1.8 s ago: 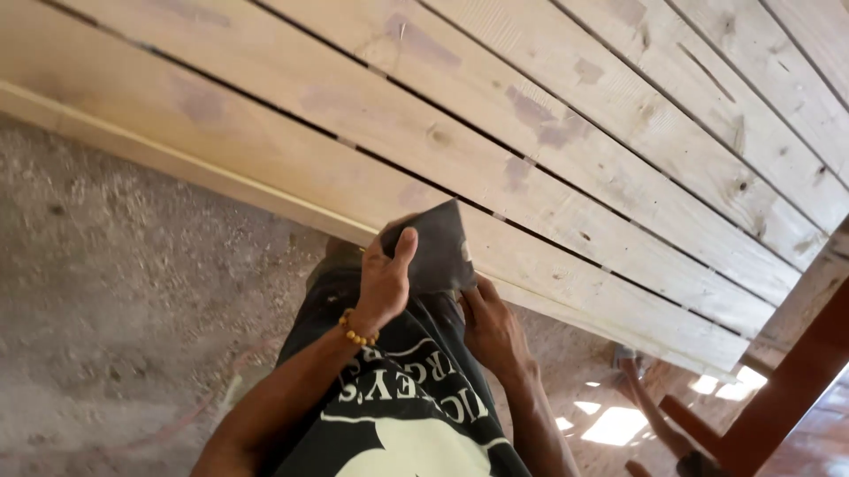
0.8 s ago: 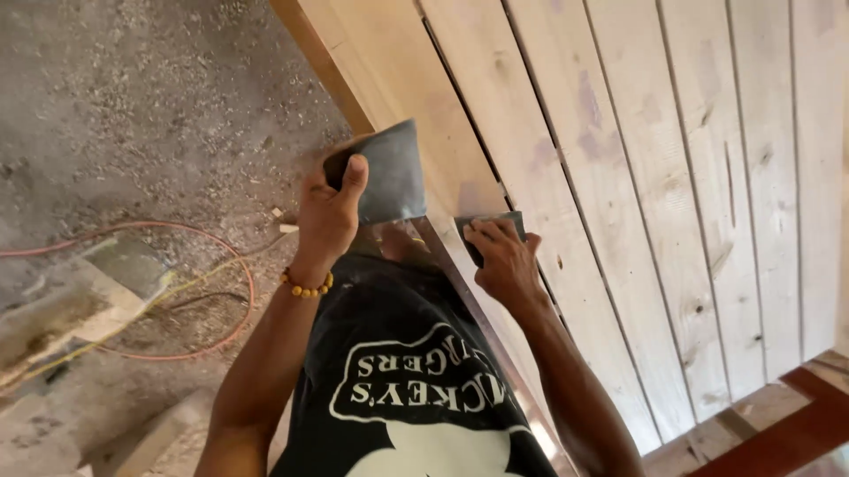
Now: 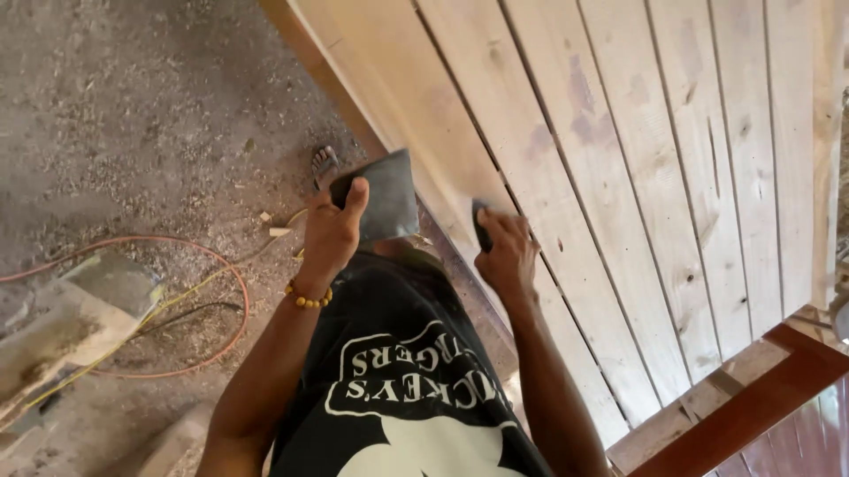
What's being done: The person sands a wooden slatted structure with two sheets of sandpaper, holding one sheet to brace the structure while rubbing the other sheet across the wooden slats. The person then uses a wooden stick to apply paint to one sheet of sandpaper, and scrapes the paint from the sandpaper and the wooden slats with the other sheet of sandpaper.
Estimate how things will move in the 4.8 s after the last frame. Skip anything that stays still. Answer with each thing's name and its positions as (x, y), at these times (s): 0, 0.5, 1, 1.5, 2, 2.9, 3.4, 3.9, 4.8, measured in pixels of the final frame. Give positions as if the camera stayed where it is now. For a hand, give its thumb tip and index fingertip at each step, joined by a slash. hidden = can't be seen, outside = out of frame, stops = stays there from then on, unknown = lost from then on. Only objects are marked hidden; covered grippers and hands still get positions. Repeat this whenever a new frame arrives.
wide dark metal scraper (sandpaper-like sheet): (381, 199) (401, 176) (427, 156) (450, 147) (570, 221) (658, 164) (610, 189) (572, 218) (604, 231)
smaller dark metal scraper (sandpaper-like sheet): (482, 224) (489, 247) (501, 244) (549, 259) (609, 251) (568, 283) (554, 281) (606, 274) (559, 289)
left hand: (362, 179)/(372, 179) (393, 151)/(398, 155) (421, 126)/(407, 151) (445, 104)/(446, 128) (573, 198)/(561, 210) (673, 147)/(653, 150) (621, 167)/(585, 177) (581, 187)/(566, 205) (613, 223)/(606, 226)
right hand: (493, 250)/(481, 218) (512, 264)/(493, 231) (502, 265)/(498, 232) (545, 266)/(562, 240) (589, 266)/(618, 239) (545, 282)/(567, 265) (537, 273)/(553, 262) (592, 271)/(605, 256) (533, 309)/(559, 270)

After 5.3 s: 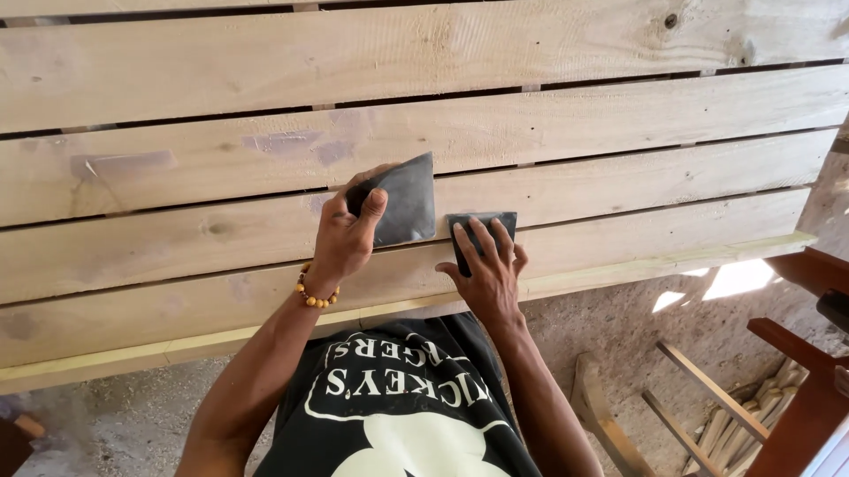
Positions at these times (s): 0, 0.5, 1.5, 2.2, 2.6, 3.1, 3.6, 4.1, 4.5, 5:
wide dark metal scraper (sandpaper-like sheet): (398, 203) (394, 212) (378, 220) (430, 257) (443, 267) (391, 217) (391, 211) (444, 219) (471, 231) (449, 183)
smaller dark metal scraper (sandpaper-like sheet): (480, 237) (476, 248) (473, 250) (478, 290) (479, 289) (540, 137) (533, 149) (496, 225) (519, 249) (553, 224)
left hand: (383, 193)/(395, 172) (375, 205)/(386, 181) (343, 205)/(358, 230) (411, 251)/(423, 242) (443, 272)/(452, 246) (370, 212)/(380, 212) (375, 204)/(364, 236) (415, 203)/(428, 214) (458, 225)/(464, 206) (437, 179)/(443, 153)
right hand: (438, 271)/(458, 229) (439, 275)/(453, 239) (439, 270)/(450, 236) (482, 296)/(477, 264) (486, 318)/(455, 284) (546, 146)/(542, 125) (526, 179)/(516, 139) (497, 245)/(497, 210) (522, 275)/(511, 244) (555, 229)/(545, 204)

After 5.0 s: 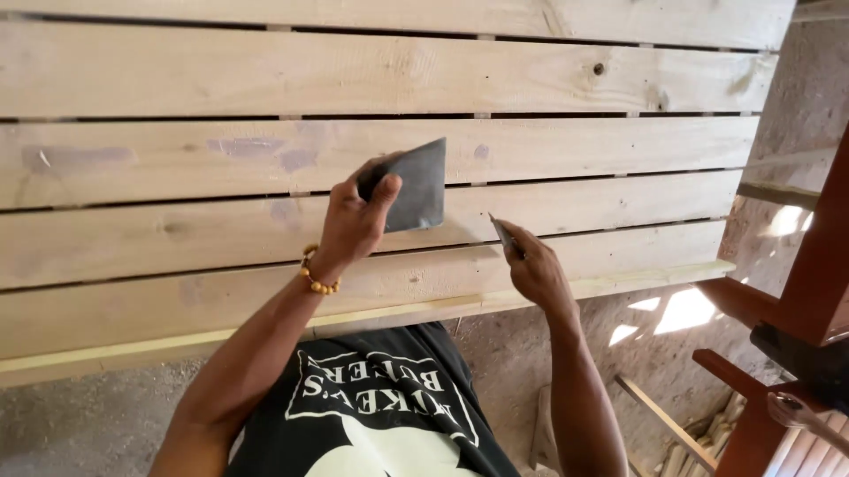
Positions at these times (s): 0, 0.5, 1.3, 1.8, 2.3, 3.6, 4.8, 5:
wide dark metal scraper (sandpaper-like sheet): (409, 187) (388, 200) (387, 350) (457, 455) outside outside outside outside
smaller dark metal scraper (sandpaper-like sheet): (507, 237) (489, 220) (416, 412) hidden hidden outside outside outside
left hand: (397, 179)/(404, 161) (374, 193)/(383, 186) (364, 328)/(381, 318) (458, 467)/(479, 428) outside/(520, 463) outside outside outside
right hand: (508, 241)/(500, 218) (494, 233)/(486, 213) (410, 409)/(423, 379) unknown

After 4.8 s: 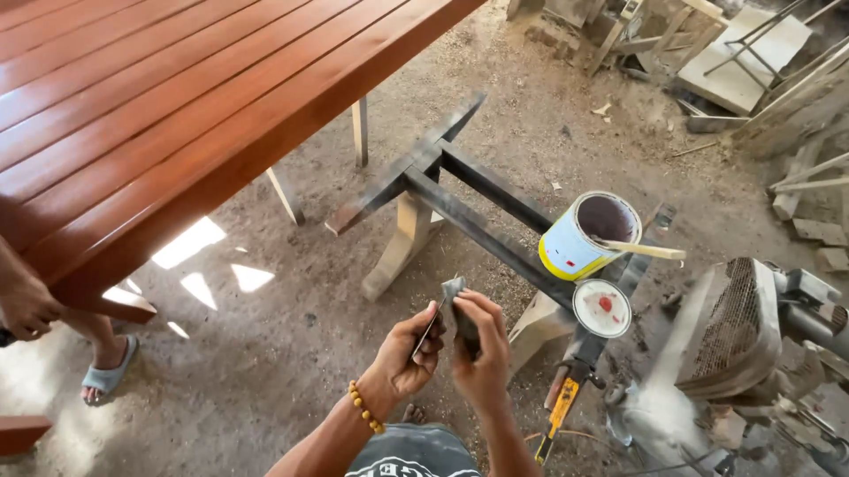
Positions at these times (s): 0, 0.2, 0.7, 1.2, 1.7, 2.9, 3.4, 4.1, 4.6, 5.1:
wide dark metal scraper (sandpaper-like sheet): (426, 334) (433, 290) (436, 258) (427, 225) (428, 224) hidden hidden hidden (559, 199) (558, 207)
smaller dark metal scraper (sandpaper-like sheet): (460, 314) (465, 288) (475, 276) (442, 236) (492, 281) hidden hidden hidden (633, 215) (640, 238)
wooden stirring stick: (639, 249) (639, 249) (639, 249) (639, 249) (639, 249) hidden hidden hidden (650, 209) (664, 224)
left hand: (427, 306)/(433, 316) (432, 282)/(437, 291) (443, 228)/(450, 235) (432, 206)/(434, 215) (438, 202)/(439, 213) (581, 54)/(584, 61) (514, 136)/(516, 139) (536, 149)/(540, 147) (550, 196)/(549, 199) (550, 203)/(553, 207)
right hand: (449, 334)/(452, 315) (463, 296)/(463, 275) (489, 254)/(494, 252) (447, 252)/(450, 239) (506, 280)/(509, 281) unknown

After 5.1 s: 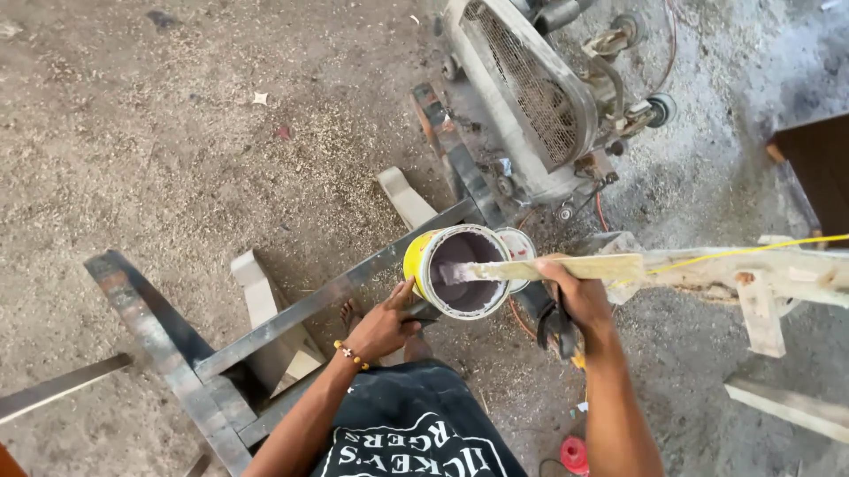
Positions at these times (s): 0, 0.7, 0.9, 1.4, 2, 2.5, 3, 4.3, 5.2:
wide dark metal scraper (sandpaper-like sheet): (422, 313) (436, 281) (448, 289) (490, 326) (532, 289) (459, 310) (435, 324) (559, 380) outside
smaller dark metal scraper (sandpaper-like sheet): (560, 327) (693, 367) (668, 359) (535, 306) (582, 312) (538, 281) (531, 275) (610, 409) outside
wooden stirring stick: (544, 270) (690, 292) (667, 294) (539, 267) (543, 276) stops
left hand: (418, 329)/(417, 315) (428, 272)/(423, 257) (438, 280)/(433, 263) (489, 336)/(493, 303) (496, 325)/(499, 281) (429, 305)/(448, 276) (406, 319)/(422, 289) (534, 354)/(543, 345) outside
right hand: (544, 264)/(534, 268) (672, 275)/(655, 275) (650, 272)/(638, 269) (525, 260)/(519, 256) (594, 319)/(584, 302) (524, 306)/(529, 279) (515, 287)/(517, 266) (598, 427)/(626, 402) outside

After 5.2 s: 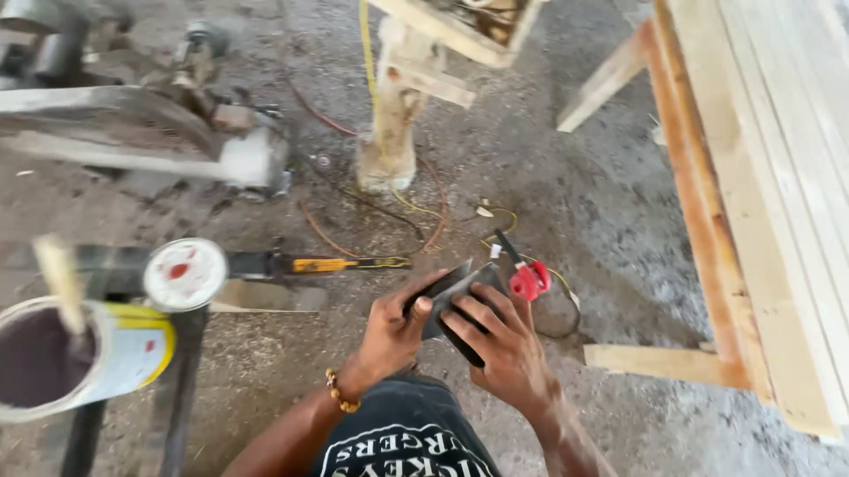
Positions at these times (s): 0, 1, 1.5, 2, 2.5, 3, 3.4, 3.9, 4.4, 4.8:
wide dark metal scraper (sandpaper-like sheet): (440, 294) (631, 203) (700, 144) (812, 91) (820, 86) outside outside outside outside outside
smaller dark metal scraper (sandpaper-like sheet): (478, 313) (687, 219) (731, 165) (787, 128) (842, 110) outside outside outside outside outside
left hand: (432, 297)/(440, 274) (632, 179)/(636, 194) (696, 115)/(702, 134) (809, 86)/(821, 88) (823, 65)/(827, 86) outside outside outside outside outside
right hand: (475, 341)/(447, 310) (682, 242)/(692, 203) (719, 178)/(737, 156) (770, 142)/(781, 110) (829, 118)/outside outside outside outside outside outside

